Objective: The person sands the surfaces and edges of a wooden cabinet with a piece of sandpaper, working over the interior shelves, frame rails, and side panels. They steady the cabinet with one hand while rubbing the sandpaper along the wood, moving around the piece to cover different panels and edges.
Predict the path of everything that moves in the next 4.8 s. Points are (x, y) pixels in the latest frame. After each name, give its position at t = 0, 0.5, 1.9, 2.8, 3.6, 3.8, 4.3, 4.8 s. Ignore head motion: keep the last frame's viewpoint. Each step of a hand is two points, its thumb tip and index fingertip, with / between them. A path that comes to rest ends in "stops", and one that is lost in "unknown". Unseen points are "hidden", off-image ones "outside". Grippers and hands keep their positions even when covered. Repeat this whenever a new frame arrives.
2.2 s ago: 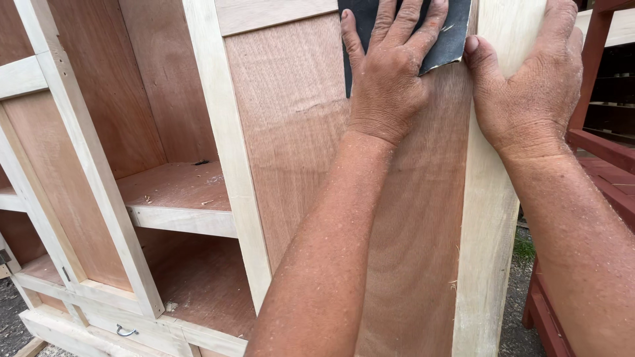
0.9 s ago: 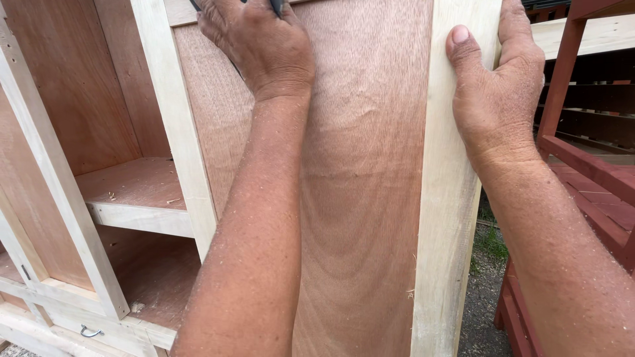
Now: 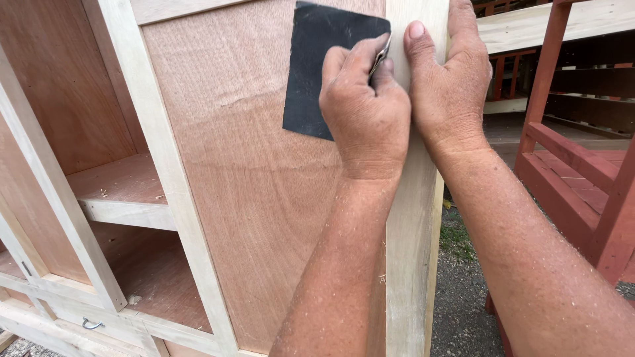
dark gray sandpaper sheet: (332, 71) (335, 113) (351, 205) (351, 245) (352, 292) (350, 253) (354, 287) (354, 314)
left hand: (384, 43)/(384, 22) (384, 111)/(385, 90) (385, 236)/(390, 208) (387, 255)/(387, 239) (379, 282)/(387, 259) (380, 266)/(385, 245) (381, 297)/(386, 271) (384, 309)/(388, 286)
right hand: (414, 32)/outside (431, 52)/(452, 11) (389, 124)/(367, 119) (394, 159)/(372, 165) (395, 164)/(374, 170) stops

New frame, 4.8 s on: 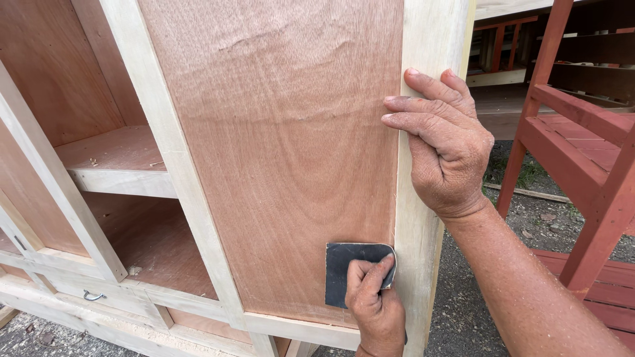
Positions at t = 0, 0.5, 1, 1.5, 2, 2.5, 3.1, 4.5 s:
dark gray sandpaper sheet: (359, 276) (351, 160) (340, 198) stops
left hand: (388, 270)/(393, 247) (387, 154)/(395, 134) (375, 184)/(369, 174) (375, 185)/(370, 177) stops
right hand: (409, 117)/(387, 126) (419, 114)/(394, 108) (405, 210)/(391, 174) (407, 242)/(402, 201) (407, 264)/(394, 239) (392, 261)/(396, 234) (390, 231)/(400, 236) (391, 292)/(406, 229)

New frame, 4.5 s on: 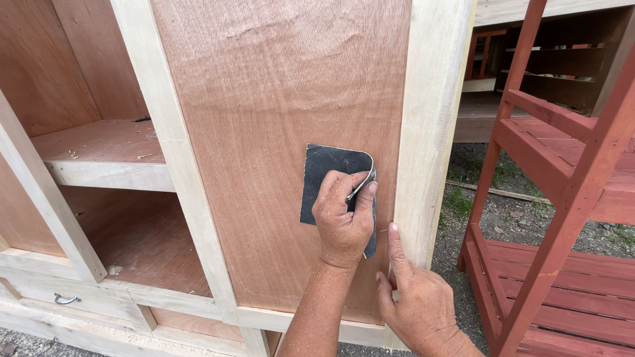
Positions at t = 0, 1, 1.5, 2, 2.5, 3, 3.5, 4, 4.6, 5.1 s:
dark gray sandpaper sheet: (338, 187) (337, 188) (338, 187) (320, 193) (319, 195) (354, 201) (354, 203) (351, 141) (350, 128) (339, 88)
left hand: (374, 182)/(368, 175) (372, 184)/(367, 179) (372, 183)/(368, 176) (354, 182)/(349, 178) (355, 197)/(351, 190) (386, 221)/(390, 202) (388, 212)/(391, 192) (392, 150)/(392, 133) (391, 124)/(391, 110) unknown
right hand: (383, 283)/(398, 222) (386, 260)/(384, 246) (395, 244)/(398, 242) (390, 236)/(398, 237) (396, 243)/(411, 245) (428, 149)/(462, 109) (430, 139)/(457, 98) (430, 140)/(453, 99) (434, 159)/(449, 106) (438, 157)/(433, 113)

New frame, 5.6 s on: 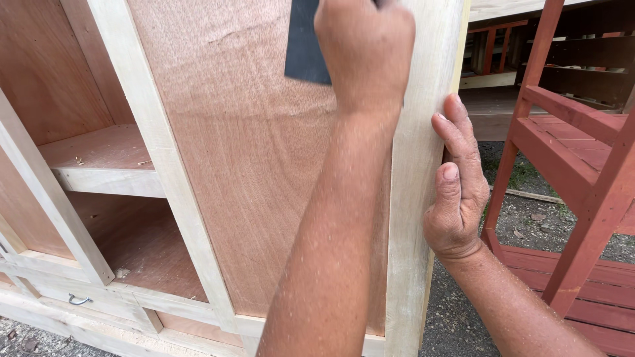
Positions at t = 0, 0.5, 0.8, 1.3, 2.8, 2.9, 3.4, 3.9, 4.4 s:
dark gray sandpaper sheet: (317, 40) (354, 290) (356, 267) (355, 265) (350, 218) (351, 245) (343, 113) (406, 218) (434, 120)
left hand: (391, 10)/(389, 1) (383, 294)/(386, 272) (386, 290)/(388, 274) (384, 292)/(387, 275) (383, 244)/(385, 227) (382, 264)/(384, 244) (387, 112)/(383, 89) (445, 240)/(442, 193) (475, 152)/(479, 100)
right hand: (450, 165)/(437, 119) (447, 169)/(435, 134) (442, 168)/(433, 136) (439, 166)/(422, 145) (436, 177)/(415, 156) (437, 178)/(415, 157) (440, 179)/(421, 150) (536, 147)/(483, 123) (523, 164)/(479, 152)

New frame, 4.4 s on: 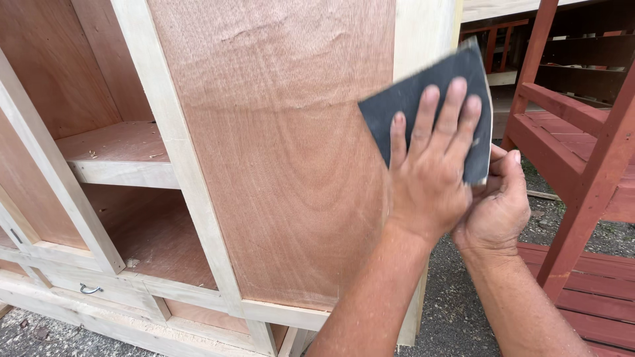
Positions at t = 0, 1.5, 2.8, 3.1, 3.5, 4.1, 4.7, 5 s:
dark gray sandpaper sheet: (432, 114) (474, 103) (452, 291) (478, 203) (464, 269) (465, 244) (437, 319) (470, 249)
left hand: (470, 143)/(474, 94) (421, 119)/(398, 64) (430, 194)/(425, 147) (430, 213)/(422, 166) (430, 209)/(422, 162) (427, 229)/(423, 188) (422, 231)/(424, 195) (423, 234)/(425, 195)
right hand: (516, 155)/(475, 145) (455, 141)/(480, 101) (454, 277)/(463, 247) (478, 214)/(475, 181) (467, 269)/(468, 240) (442, 274)/(467, 247) (427, 311)/(453, 285) (460, 277)/(469, 245)

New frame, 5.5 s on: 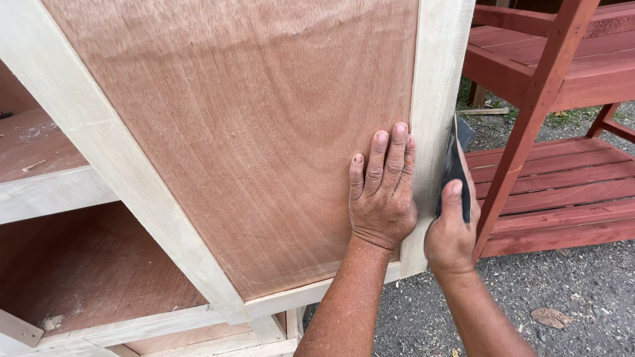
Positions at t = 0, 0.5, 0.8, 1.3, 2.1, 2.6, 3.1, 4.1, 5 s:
dark gray sandpaper sheet: (455, 169) (451, 189) (445, 211) (442, 224) (430, 257) (416, 269) (406, 270) stops
left hand: (401, 179)/(406, 137) (386, 230)/(401, 199) (377, 236)/(400, 206) (383, 234)/(401, 205) (400, 240)/(403, 204) (398, 255)/(404, 213) (396, 268)/(399, 220) stops
right hand: (454, 197)/(446, 172) (447, 213)/(443, 184) (446, 216)/(438, 193) (431, 235)/(441, 207) (423, 256)/(426, 244) (408, 265)/(412, 255) (394, 273)/(393, 262) (403, 269)/(404, 258) (400, 270)/(402, 259)

